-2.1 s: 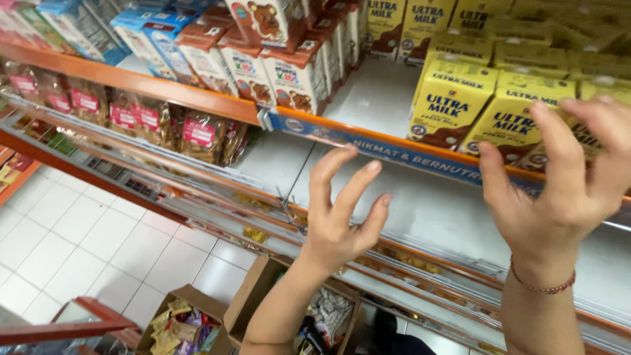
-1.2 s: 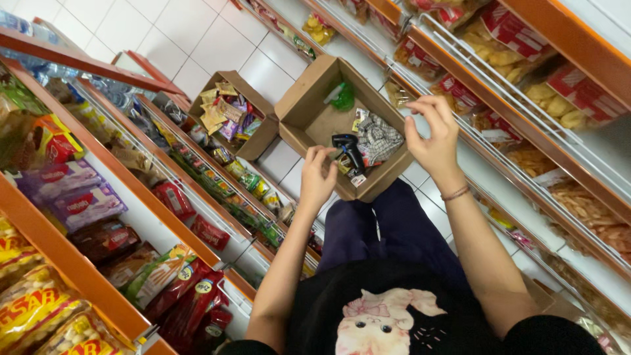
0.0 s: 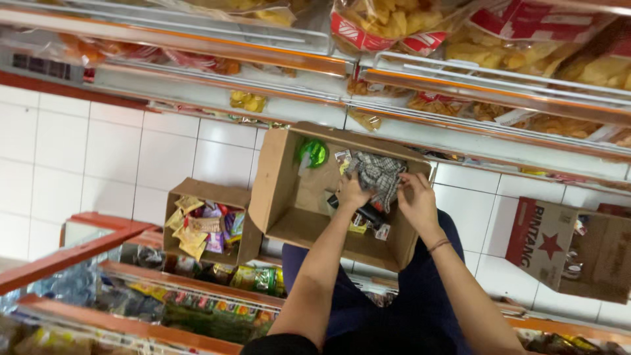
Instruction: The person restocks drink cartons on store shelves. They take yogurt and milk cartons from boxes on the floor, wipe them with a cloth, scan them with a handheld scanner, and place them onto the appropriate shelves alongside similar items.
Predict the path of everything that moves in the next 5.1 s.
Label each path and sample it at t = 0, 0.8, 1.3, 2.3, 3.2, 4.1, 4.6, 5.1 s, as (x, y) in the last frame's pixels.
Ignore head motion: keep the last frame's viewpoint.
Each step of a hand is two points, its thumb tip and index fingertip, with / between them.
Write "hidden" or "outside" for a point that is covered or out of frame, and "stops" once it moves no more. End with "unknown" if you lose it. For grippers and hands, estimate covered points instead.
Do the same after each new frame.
large pink strawberry yogurt carton: hidden hidden (371, 184) (371, 172) (389, 194) (420, 203) (478, 237) (570, 252)
checkered cloth: (379, 176) (353, 172) (338, 163) (318, 186) stops
plain beige cloth: hidden hidden (335, 210) hidden hidden (409, 253) (421, 329) (581, 328)
left hand: (379, 191)/(356, 164) (368, 197)/(368, 162) (337, 169)/(337, 169) (366, 179)/(373, 164) (332, 198)/(319, 192) (426, 280)/(391, 209) (415, 332)/(412, 287) (547, 333)/(601, 318)
right hand: (400, 187)/(400, 174) (396, 184)/(398, 174) (395, 185)/(396, 175) (382, 194)/(389, 168) (400, 185)/(380, 182) (417, 205)/(388, 185) (509, 195)/(457, 171) (564, 241)/(503, 189)

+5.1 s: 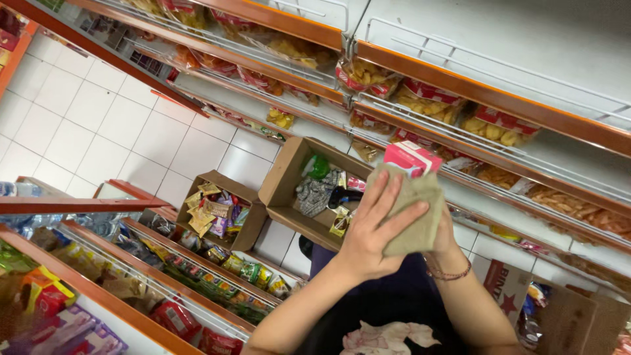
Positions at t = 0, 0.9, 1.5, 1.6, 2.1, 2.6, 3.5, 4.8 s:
large pink strawberry yogurt carton: (411, 170) (410, 201) (385, 229) (383, 226) (416, 194) (401, 208) (405, 183) (387, 214)
plain beige cloth: (409, 210) (381, 237) (352, 205) (355, 206) (391, 240) (357, 225) (366, 227) (338, 198)
left hand: (409, 240)/(420, 206) (384, 270)/(390, 242) (378, 239)/(354, 184) (382, 229)/(350, 182) (387, 271)/(394, 242) (359, 237)/(361, 204) (363, 245)/(365, 217) (329, 187)/(328, 186)
right hand: (430, 190)/(410, 164) (415, 203)/(404, 185) (379, 213)/(372, 194) (392, 215)/(375, 199) (441, 191)/(403, 174) (384, 238)/(400, 178) (394, 207)/(421, 167) (400, 212)/(397, 202)

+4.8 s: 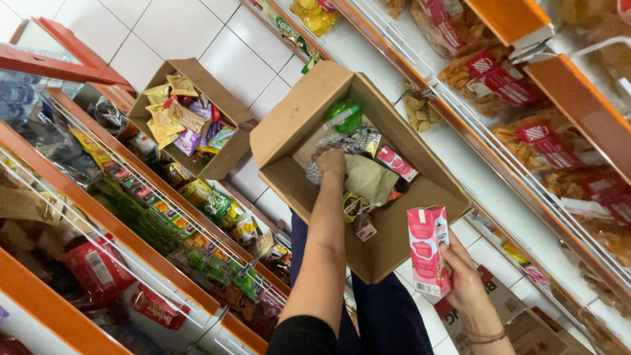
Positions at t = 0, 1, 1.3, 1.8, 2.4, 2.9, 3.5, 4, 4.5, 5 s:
large pink strawberry yogurt carton: (429, 250) (551, 318) (570, 334) outside outside outside outside (533, 289) (480, 258) (463, 248)
checkered cloth: (330, 153) outside outside outside outside (529, 327) (443, 333) (352, 191) (314, 164) (321, 168)
left hand: (336, 149)/(335, 145) outside outside outside outside outside outside (377, 205)/(351, 195) (346, 164)/(337, 149) (388, 188)/(377, 186)
right hand: (443, 247)/(437, 223) outside/(536, 269) outside/(575, 306) outside/(550, 331) outside/(606, 323) (539, 334)/(485, 277) outside (478, 273)/(593, 295) (444, 252)/(520, 252) (431, 248)/(488, 238)

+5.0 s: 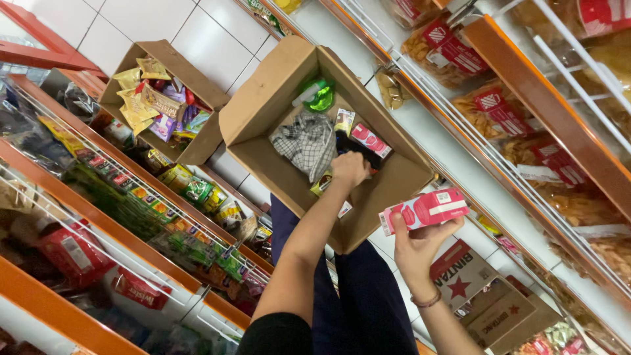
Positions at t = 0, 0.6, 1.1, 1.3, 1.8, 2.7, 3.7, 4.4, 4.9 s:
large pink strawberry yogurt carton: (424, 212) (428, 215) (439, 211) (460, 204) (485, 227) (466, 242) outside outside outside
black handheld barcode scanner: (357, 150) (357, 146) (387, 230) hidden outside (378, 179) (410, 247) (410, 247) hidden
left hand: (365, 163)/(356, 161) (349, 132)/(349, 147) (358, 175)/(369, 177) (388, 311)/(388, 261) outside (365, 194)/(366, 161) outside outside outside
right hand: (396, 213)/(446, 201) (402, 220)/(449, 207) (428, 215)/(464, 197) (451, 204)/(481, 181) (478, 230)/(490, 194) (455, 250)/(494, 222) outside outside outside

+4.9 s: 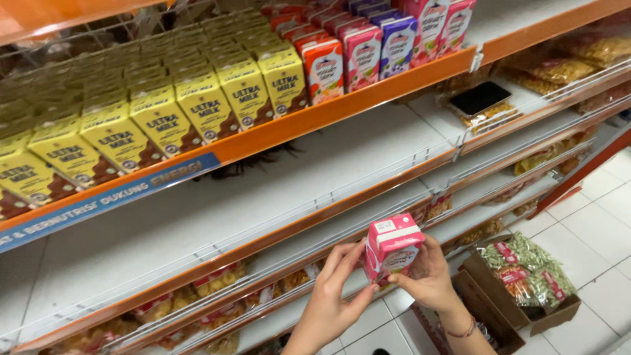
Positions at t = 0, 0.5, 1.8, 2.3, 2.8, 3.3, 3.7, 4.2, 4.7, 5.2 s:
large pink strawberry yogurt carton: (392, 250) (440, 187) (424, 83) (401, 61) (396, 48) (396, 47) (402, 40) (402, 29) (401, 21) (395, 29)
small pink strawberry yogurt carton: (456, 26) (456, 26) (456, 26) (456, 26) (456, 26) (446, 14) (449, 14) (451, 5) stops
left hand: (376, 287)/(366, 242) (423, 207)/(415, 174) (456, 75)/(424, 51) (453, 47)/(425, 29) (449, 36)/(422, 18) (448, 35)/(422, 17) (446, 31)/(422, 13) (442, 24)/(420, 6) (439, 20)/outside (439, 24)/(420, 5)
right hand: (392, 278)/(413, 233) (434, 207)/(468, 170) (457, 86)/(457, 69) (440, 48)/(465, 11) (440, 33)/outside (451, 32)/outside (451, 28)/outside (449, 20)/outside (448, 18)/outside (450, 15)/outside

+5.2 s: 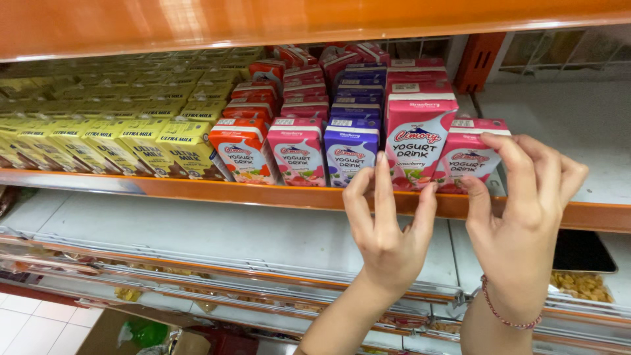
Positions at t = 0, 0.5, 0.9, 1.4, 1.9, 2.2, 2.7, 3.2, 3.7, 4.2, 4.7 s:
large pink strawberry yogurt carton: (417, 138) (414, 140) (415, 154) (415, 154) hidden hidden hidden hidden hidden hidden hidden
yellow Ultra Milk carton: hidden hidden hidden hidden outside outside outside outside (202, 339) (218, 319) (216, 326)
left hand: (429, 185)/(382, 156) (427, 189)/(394, 158) (398, 218)/(387, 207) (209, 325)/(186, 333) outside outside outside outside outside (181, 335)/(182, 345) (171, 346)/(179, 343)
right hand: (467, 176)/(486, 146) (459, 181)/(483, 140) (444, 189)/(494, 163) (250, 320)/(258, 309) outside outside (100, 327)/(90, 322) (137, 336)/(131, 331) (164, 351)/(154, 336) (168, 328)/(174, 319) (165, 326)/(171, 322)

